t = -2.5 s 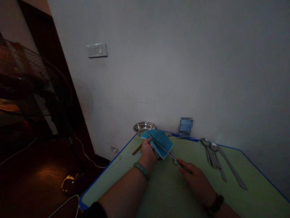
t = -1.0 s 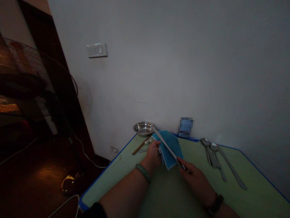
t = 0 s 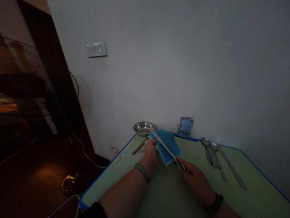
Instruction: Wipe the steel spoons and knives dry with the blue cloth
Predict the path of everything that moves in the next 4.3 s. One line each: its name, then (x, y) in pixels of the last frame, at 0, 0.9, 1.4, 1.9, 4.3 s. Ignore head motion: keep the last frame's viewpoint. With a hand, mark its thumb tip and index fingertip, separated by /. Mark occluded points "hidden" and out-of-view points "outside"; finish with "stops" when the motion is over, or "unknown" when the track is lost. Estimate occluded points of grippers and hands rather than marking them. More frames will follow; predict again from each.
left hand: (159, 139)/(166, 136) (152, 137)/(156, 134) (152, 138)/(156, 135) unknown
right hand: (181, 168)/(177, 158) (182, 166)/(178, 159) (184, 164)/(180, 159) (182, 166)/(178, 157) (198, 160)/(198, 165)

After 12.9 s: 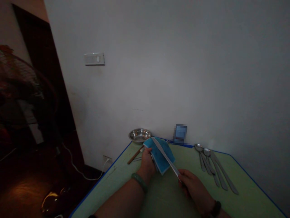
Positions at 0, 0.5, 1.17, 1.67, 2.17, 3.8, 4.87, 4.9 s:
left hand: (154, 148)/(158, 148) (154, 147)/(159, 148) (147, 144)/(154, 141) (149, 145)/(155, 143) (152, 147)/(157, 145) unknown
right hand: (178, 175)/(176, 178) (177, 177)/(172, 178) (182, 172)/(179, 169) (181, 174)/(177, 170) (180, 174)/(176, 172) (178, 172)/(175, 170) (179, 177)/(175, 175) (179, 177)/(175, 175)

